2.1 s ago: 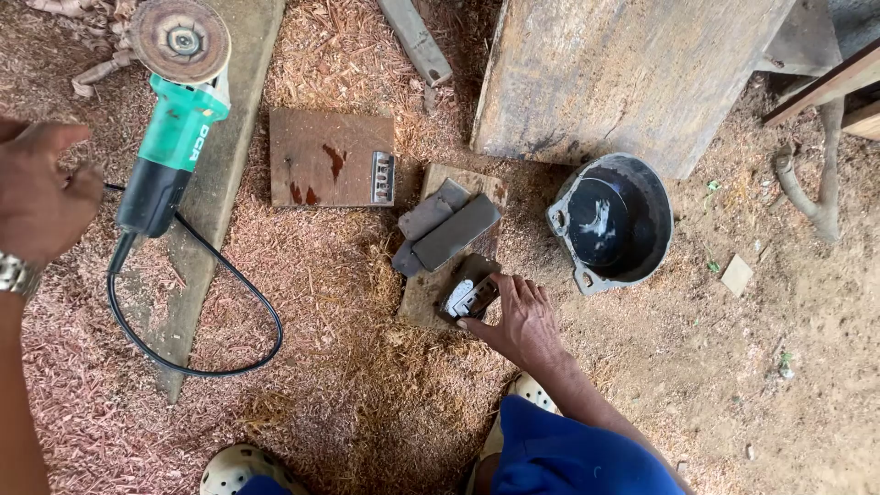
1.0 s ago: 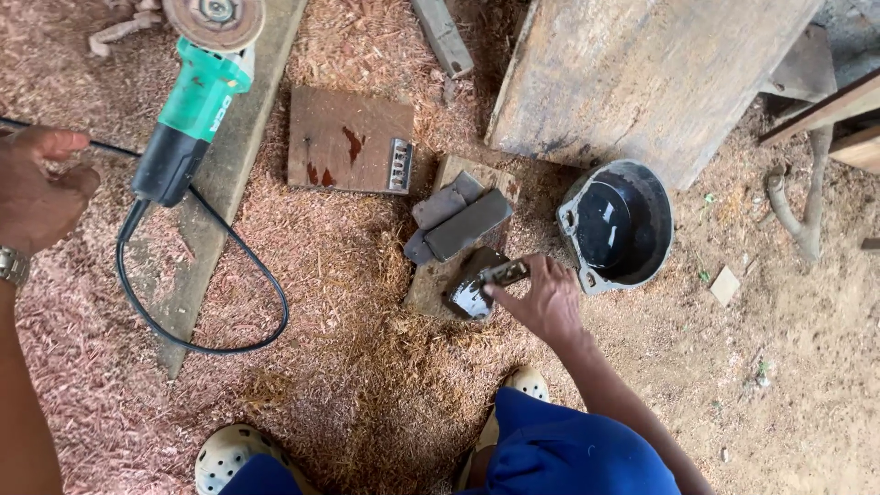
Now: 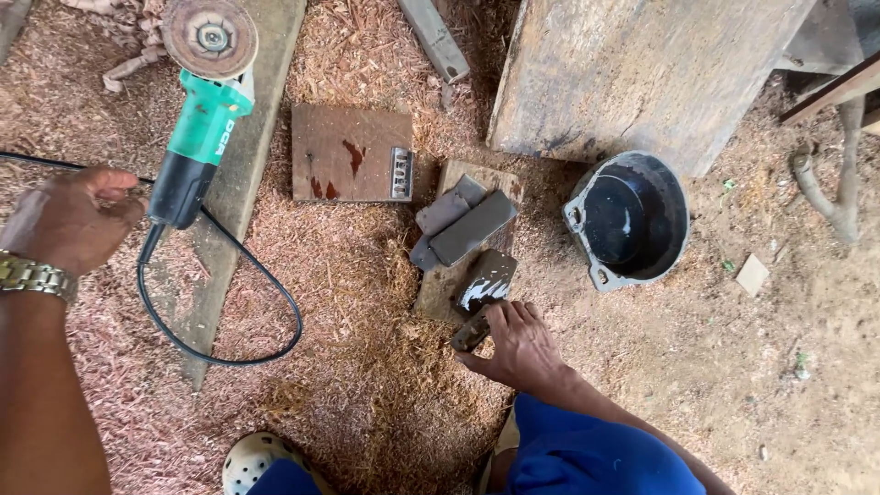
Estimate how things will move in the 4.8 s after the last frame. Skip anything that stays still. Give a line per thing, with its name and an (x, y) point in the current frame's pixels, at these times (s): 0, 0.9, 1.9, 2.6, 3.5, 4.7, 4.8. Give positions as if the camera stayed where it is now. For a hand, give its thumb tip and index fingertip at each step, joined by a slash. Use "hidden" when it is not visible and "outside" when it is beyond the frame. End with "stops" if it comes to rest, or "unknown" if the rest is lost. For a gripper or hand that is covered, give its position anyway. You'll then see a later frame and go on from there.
long dark metal clipper blade: (473, 331) (505, 291) (479, 323) (502, 293) (478, 334) (500, 296) (513, 271)
left hand: (140, 206)/(129, 184) (150, 216)/(141, 194) (155, 210)/(142, 190) stops
right hand: (459, 358)/(490, 307) (491, 300)/(526, 281) (466, 347)/(496, 310) (487, 306)/(518, 281) (467, 361)/(491, 315) (484, 311)/(507, 284) (493, 296)/(524, 267)

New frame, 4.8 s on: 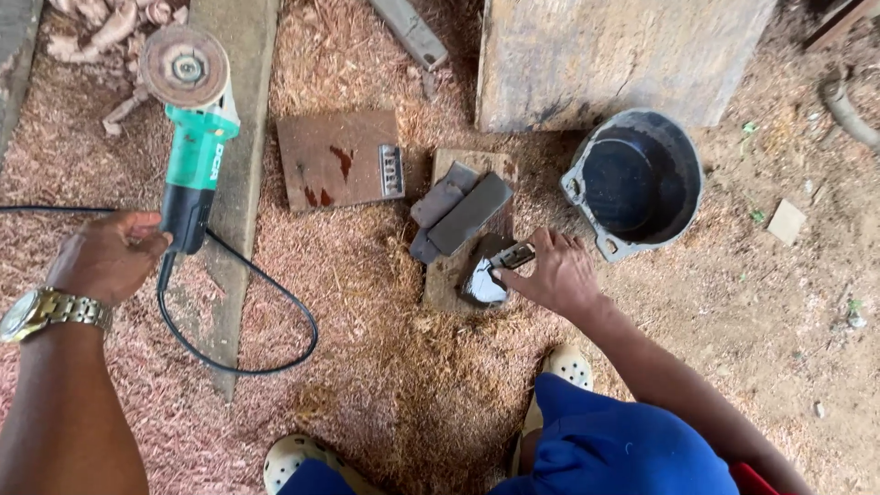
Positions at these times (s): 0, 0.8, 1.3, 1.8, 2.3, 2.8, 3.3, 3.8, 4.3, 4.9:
long dark metal clipper blade: (512, 257) (505, 271) (480, 328) (516, 277) (515, 263) (483, 314) (496, 297) (520, 253) (496, 290) (511, 265)
left hand: (169, 242)/(156, 223) (175, 242)/(163, 223) (168, 235)/(160, 223) (173, 235)/(168, 229) (174, 232)/(168, 222) (176, 227)/(169, 214) (181, 222)/(177, 210) (189, 208)/(188, 193) (211, 192)/(208, 179) (290, 179)/(289, 170)
right hand: (493, 284)/(523, 251) (494, 293)/(528, 252) (472, 356)/(498, 310) (502, 289)/(534, 260) (502, 287)/(540, 247) (475, 341)/(504, 296) (486, 322)/(516, 281) (505, 266)/(543, 233) (482, 321)/(514, 273) (497, 277)/(535, 252)

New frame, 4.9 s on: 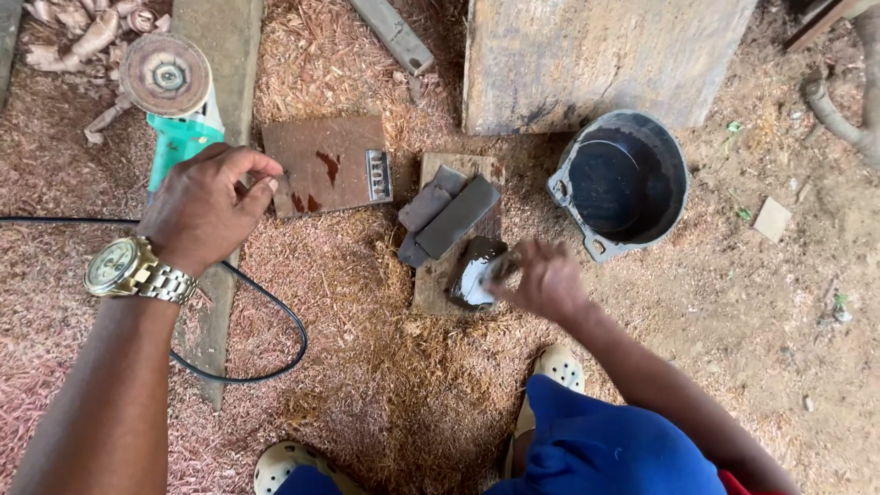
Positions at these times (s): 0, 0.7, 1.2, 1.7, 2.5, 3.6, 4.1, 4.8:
long dark metal clipper blade: (500, 268) (477, 314) (513, 260) (544, 233) (554, 290) (539, 313) (492, 277) (500, 268)
left hand: (273, 188)/(272, 179) (340, 222)/(339, 209) (352, 233)/(351, 217) (366, 236)/(363, 226) (564, 306)/(562, 266) (514, 312)/(535, 291) (431, 224)/(437, 205) (428, 242)/(434, 222)
right hand: (487, 281)/(525, 255) (468, 341)/(483, 284) (498, 278)/(534, 249) (525, 257)/(563, 224) (577, 276)/(526, 314) (581, 296)/(505, 324) (485, 307)/(511, 245) (484, 286)/(508, 248)

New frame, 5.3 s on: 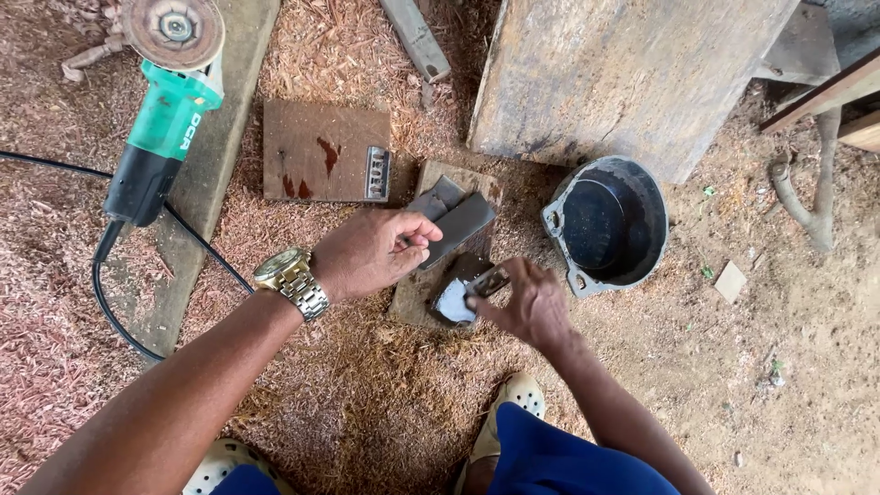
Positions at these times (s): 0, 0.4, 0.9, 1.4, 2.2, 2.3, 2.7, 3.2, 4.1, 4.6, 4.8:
long dark metal clipper blade: (488, 282) (483, 284) (455, 320) (450, 337) (452, 342) (485, 293) (493, 285) (523, 315) (519, 322) (519, 329) (520, 329)
left hand: (425, 254)/(431, 237) (426, 257)/(430, 242) (428, 261)/(431, 244) (426, 261)/(429, 246) (423, 265)/(426, 250) (420, 268)/(423, 253) (422, 270)/(426, 253) (483, 282)/(487, 271) (515, 339)/(524, 307) (500, 343)/(527, 310) (504, 343)/(528, 312)
right hand: (470, 301)/(502, 270) (466, 305)/(499, 266) (439, 340)/(459, 298) (447, 362)/(466, 307) (440, 367)/(463, 314) (474, 306)/(500, 274) (480, 309)/(510, 269) (569, 307)/(507, 316) (544, 302)/(491, 321) stops

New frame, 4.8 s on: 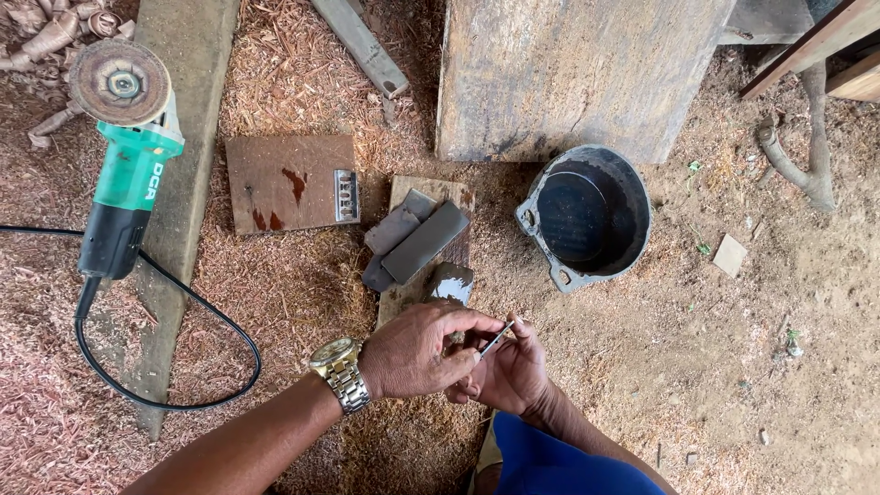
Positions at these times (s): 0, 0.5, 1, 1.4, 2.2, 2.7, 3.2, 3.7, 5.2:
long dark metal clipper blade: (491, 341) (492, 340) (492, 341) (489, 345) (476, 351) (467, 355) (461, 350) (460, 349) (412, 286)
left hand: (472, 359)/(496, 323) (476, 357)/(495, 325) (476, 355)/(492, 329) (478, 355)/(488, 333) (476, 352)/(473, 340) (463, 341)/(470, 333) (459, 337)/(464, 328) (456, 335)/(462, 327) (401, 289)/(399, 291)
right hand: (517, 311)/(458, 332) (515, 312)/(460, 332) (513, 319)/(458, 342) (509, 320)/(443, 326) (503, 321)/(444, 351) (502, 320)/(440, 358) (495, 317)/(446, 364) (492, 317)/(443, 355) (436, 258)/(406, 285)

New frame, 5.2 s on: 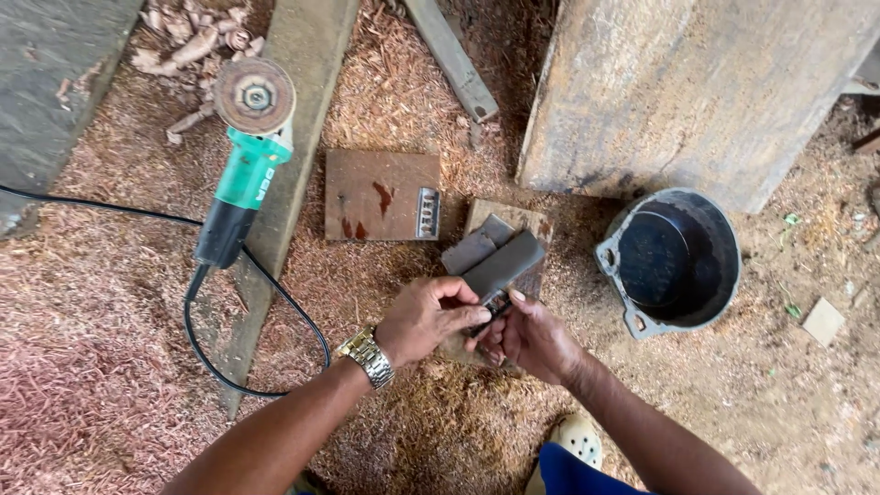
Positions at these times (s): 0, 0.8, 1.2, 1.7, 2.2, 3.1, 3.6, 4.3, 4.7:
long dark metal clipper blade: (488, 311) (388, 222) (384, 206) (373, 215) stops
silver slotted clipper blade: (428, 213) (429, 213) (450, 201) (692, 249) (727, 296) (659, 272) (658, 275) (544, 310) (535, 312)
short brown sharpening stone: (523, 322) (523, 322) (523, 322) (531, 329) (538, 338) (418, 203) stops
long dark gray sharpening stone: (500, 268) (500, 268) (500, 268) (500, 268) (500, 268) (500, 268) (509, 262) (516, 307) (516, 307)
left hand: (486, 316)/(480, 317) (383, 220)/(379, 221) (386, 214)/(375, 196) (538, 361)/(524, 297) (545, 379)/(536, 299) (494, 264)/(485, 224) (514, 295)/(507, 245) (503, 330)/(496, 295) (415, 375)/(406, 347)
right hand: (520, 288)/(485, 310) (436, 245)/(438, 188) (454, 232)/(469, 167) (694, 274)/(683, 243) (737, 318)/(713, 287) (647, 296)/(677, 258) (658, 300)/(672, 267) (536, 340)/(564, 285) (531, 338)/(557, 284)

